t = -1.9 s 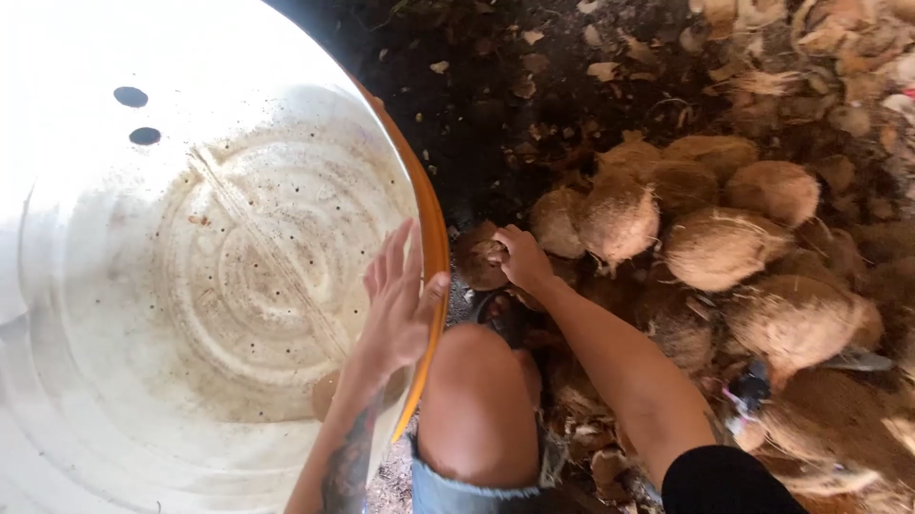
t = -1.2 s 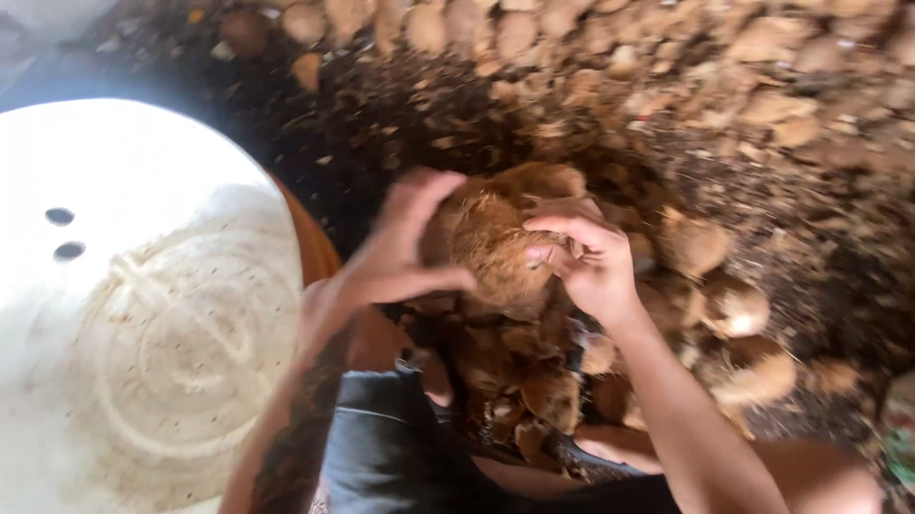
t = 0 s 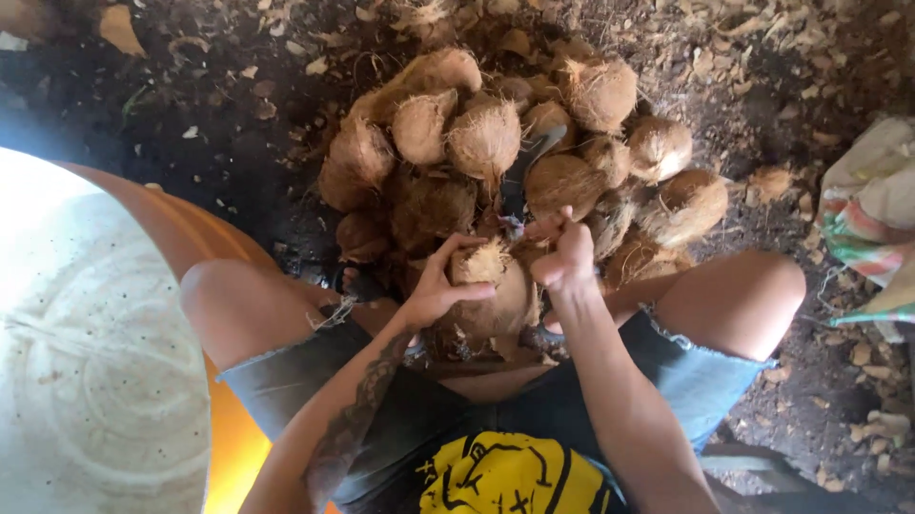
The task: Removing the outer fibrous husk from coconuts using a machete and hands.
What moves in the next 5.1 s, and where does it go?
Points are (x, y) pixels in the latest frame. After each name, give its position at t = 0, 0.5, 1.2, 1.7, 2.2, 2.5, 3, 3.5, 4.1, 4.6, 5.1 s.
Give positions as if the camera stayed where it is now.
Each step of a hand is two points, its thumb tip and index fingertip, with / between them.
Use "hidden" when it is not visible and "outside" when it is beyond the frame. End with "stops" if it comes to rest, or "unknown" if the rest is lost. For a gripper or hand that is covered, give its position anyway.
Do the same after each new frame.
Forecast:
brown coconut: (486, 293) (480, 279) (476, 257) (444, 248) (450, 241) (487, 243) (479, 264) (486, 305) (467, 302) (454, 264) (466, 269)
tuft of coconut husk: hidden (504, 220) (558, 171) (725, 113) (688, 137) (680, 167) stops
tuft of coconut husk: hidden hidden hidden hidden hidden hidden hidden hidden hidden (492, 214) (546, 222)
left hand: (501, 296)/(490, 240) (496, 278)/(472, 226) (463, 253)/(456, 209) (395, 238)/(411, 197) (410, 226)/(424, 214) (475, 184)/(450, 181) (444, 242)/(470, 225) (480, 285)/(491, 249) (454, 290)/(484, 244) (406, 257)/(451, 214) (477, 260)/(460, 215)
right hand: (577, 212)/(561, 229) (491, 238)/(505, 260) (549, 201)/(516, 222) (704, 148)/(705, 146) (615, 146)/(634, 132) (531, 212)/(515, 202) (530, 209)/(525, 189) (576, 206)/(551, 267) (525, 219)/(500, 277) (534, 131)/(478, 193) (529, 192)/(527, 235)

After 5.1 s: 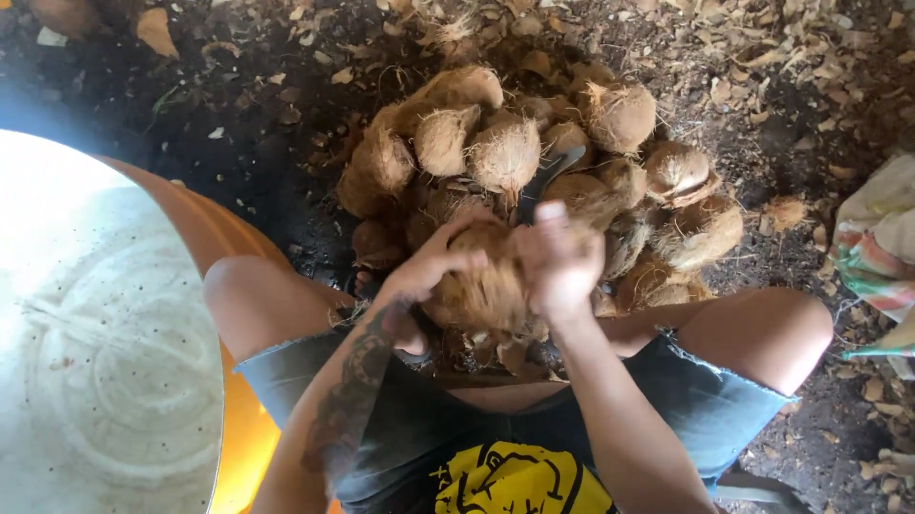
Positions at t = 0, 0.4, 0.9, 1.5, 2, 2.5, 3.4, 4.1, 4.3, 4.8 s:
brown coconut: (483, 283) (489, 324) (497, 321) (451, 261) (460, 264) (443, 232) (457, 264) (458, 266) (456, 261) (453, 268)
curved machete: (543, 178) (543, 178) (543, 178) (543, 178) (543, 178) (534, 188) (584, 374) (517, 283) (555, 274) (540, 200)
tuft of coconut husk: (569, 240) (567, 230) (590, 194) (771, 140) (734, 166) (700, 189) stops
left hand: (496, 274)/(479, 230) (462, 262)/(466, 273) (481, 315)/(492, 267) (392, 228)/(421, 239) (417, 244)/(443, 248) (400, 205)/(438, 204) (445, 227)/(442, 233) (441, 234)/(444, 236) (431, 230)/(446, 232) (416, 239)/(441, 232)
right hand: (551, 211)/(547, 252) (532, 208)/(536, 271) (531, 177)/(526, 232) (749, 144)/(756, 137) (634, 177)/(667, 161) (512, 275)/(541, 239) (527, 337)/(526, 337) (522, 339)/(535, 347) (525, 303)/(529, 337) (516, 249)/(541, 235)

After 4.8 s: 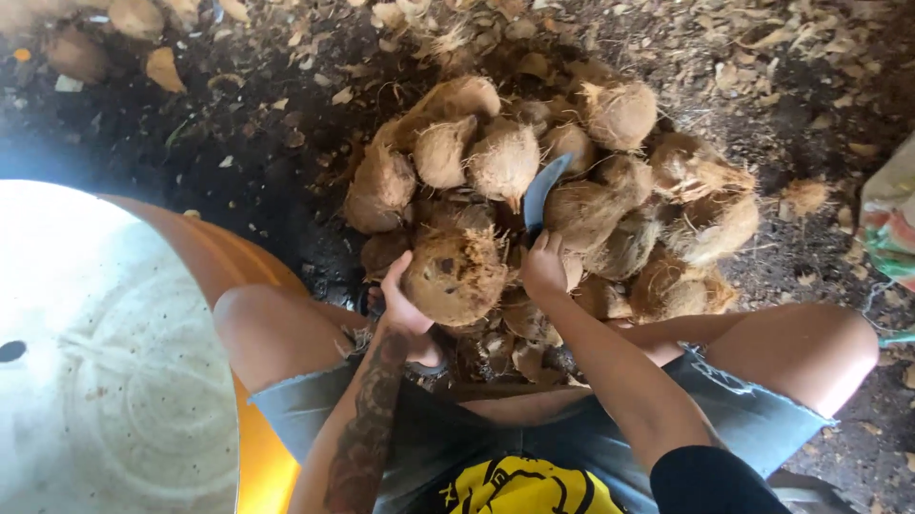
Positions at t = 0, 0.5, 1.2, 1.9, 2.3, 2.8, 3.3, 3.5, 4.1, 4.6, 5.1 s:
brown coconut: (455, 276) (462, 278) (462, 287) (494, 302) (488, 318) (480, 297) (478, 295) (485, 292) (482, 291) (488, 300) (489, 297)
curved machete: (538, 200) (533, 205) (523, 217) stops
long strip of coconut husk: hidden hidden hidden (551, 268) (504, 253) (775, 153) hidden hidden hidden hidden hidden
tuft of coconut husk: hidden hidden hidden hidden hidden hidden hidden (476, 302) (480, 291) (484, 290) (517, 282)
left hand: (414, 250)/(440, 240) (423, 241)/(458, 236) (428, 249)/(466, 246) (484, 306)/(503, 248) (467, 293)/(489, 264) (443, 274)/(477, 266) (472, 248)/(467, 260) (481, 241)/(474, 258) (479, 239)/(474, 254) (491, 257)/(493, 256) (484, 254)/(501, 242)
right hand: (520, 249)/(545, 232) (509, 210)/(503, 194) (483, 225)/(480, 252) (600, 165)/(591, 214) (468, 266)/(479, 296) (708, 157)/(705, 174) (482, 299)/(474, 288) (491, 281)/(493, 276) (508, 277)/(488, 266) (514, 284)/(498, 292) (533, 249)/(523, 257)

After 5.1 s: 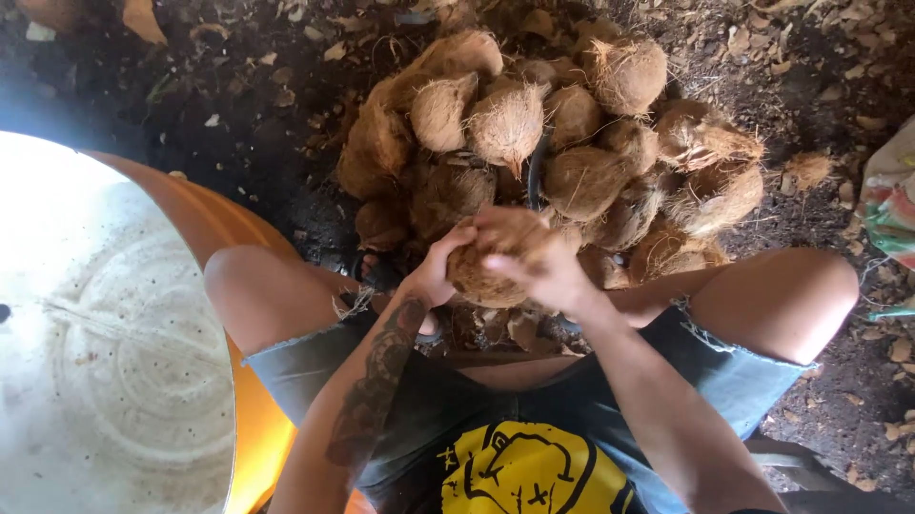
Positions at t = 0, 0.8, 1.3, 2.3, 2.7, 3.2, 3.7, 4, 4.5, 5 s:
brown coconut: (492, 266) (477, 257) (409, 209) (454, 222) stops
curved machete: (535, 178) (535, 178) (535, 178) (589, 166) (647, 275) (577, 276) (500, 274) (606, 261) (548, 266) (513, 277)
tuft of coconut husk: (522, 250) (798, 56) (773, 85) (726, 143) stops
left hand: (487, 222)/(505, 211) (446, 313)/(441, 235) (392, 186)/(435, 183) (417, 193)/(448, 201) (407, 200)/(441, 201) (415, 206)/(440, 205) (414, 189)/(440, 193) (411, 193)/(433, 202) (418, 186)/(441, 195) (414, 201)/(452, 197)
right hand: (539, 216)/(529, 224) (755, 110)/(749, 121) (682, 135)/(716, 95) (567, 257)/(562, 214) (538, 343)/(542, 356) (516, 360)/(527, 367) (504, 354)/(502, 351) (517, 360)/(516, 362) (518, 348)/(520, 367) (514, 341)/(518, 343)

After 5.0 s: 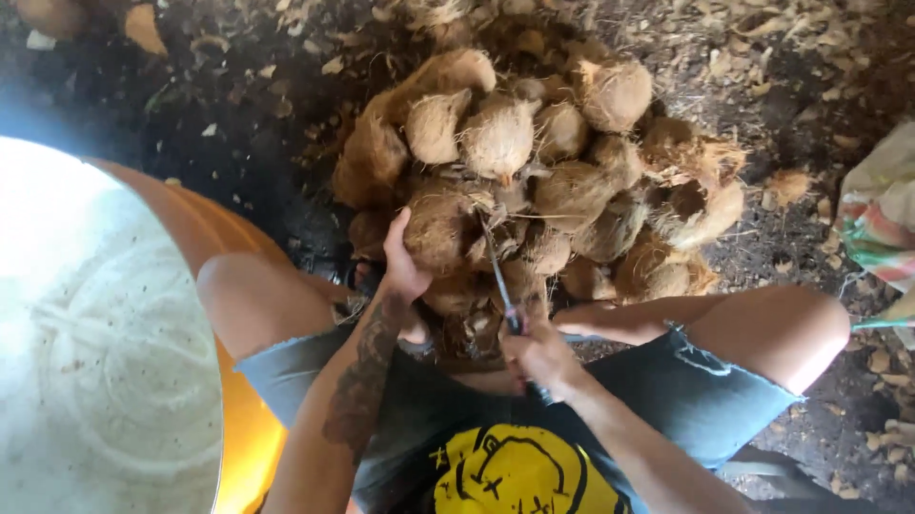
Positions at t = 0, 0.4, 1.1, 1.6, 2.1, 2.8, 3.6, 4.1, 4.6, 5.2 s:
curved machete: (502, 283) (499, 278) (582, 247) (521, 258) (521, 278) (565, 249) (600, 280) (624, 252) (555, 251) (486, 268)
left hand: (408, 208)/(444, 205) (399, 211)/(428, 200) (388, 201)/(426, 203) (396, 209)/(425, 206) (368, 205)/(415, 195) (388, 200)/(420, 194) (415, 212)/(426, 213) (415, 212)/(436, 215) (397, 204)/(422, 197) (415, 199)/(444, 198)
right hand: (504, 346)/(507, 348) (479, 379)/(489, 380) (522, 330)/(523, 351) (521, 323)/(524, 339) (516, 335)/(519, 352) (530, 318)/(531, 334) (504, 315)/(504, 301) (527, 327)/(537, 294) (517, 322)/(523, 338) (506, 347)/(512, 348)

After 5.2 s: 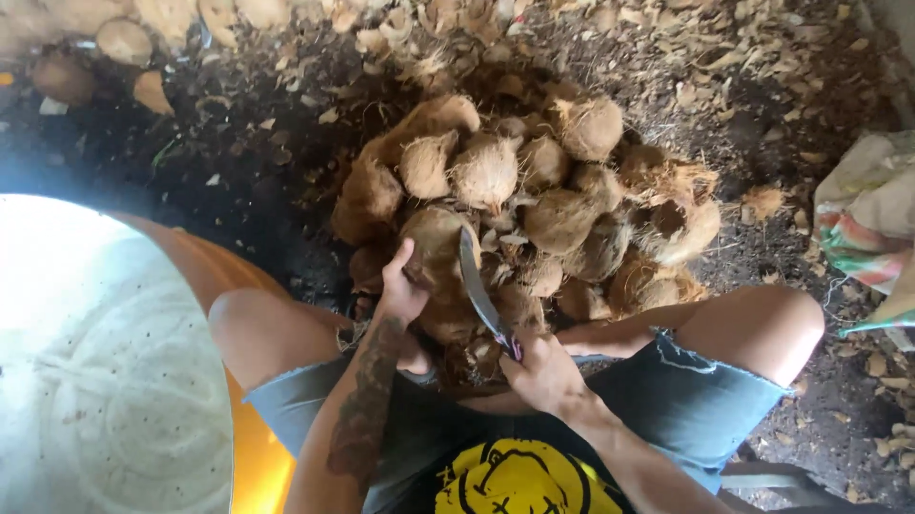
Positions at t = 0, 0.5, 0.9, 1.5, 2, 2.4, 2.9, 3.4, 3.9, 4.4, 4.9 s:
curved machete: (480, 293) (506, 247) (784, 327) (621, 274) (484, 296) (505, 274) (770, 298) (561, 254) (522, 278) (527, 294) (523, 321)
left hand: (410, 231)/(437, 229) (404, 237)/(432, 239) (411, 242)/(433, 232) (402, 237)/(432, 237) (401, 226)/(444, 226) (385, 243)/(426, 236) (407, 239)/(435, 234) (401, 233)/(434, 232) (384, 230)/(419, 220) (393, 236)/(430, 230) (398, 233)/(429, 237)
right hand: (505, 367)/(511, 368) (475, 310)/(482, 325) (530, 365)/(541, 367) (520, 350)/(533, 352) (501, 363)/(510, 352) (482, 353)/(498, 358) (549, 331)/(568, 341) (527, 336)/(531, 338) (525, 339)/(534, 359) (527, 348)/(530, 358) (516, 347)/(519, 354)

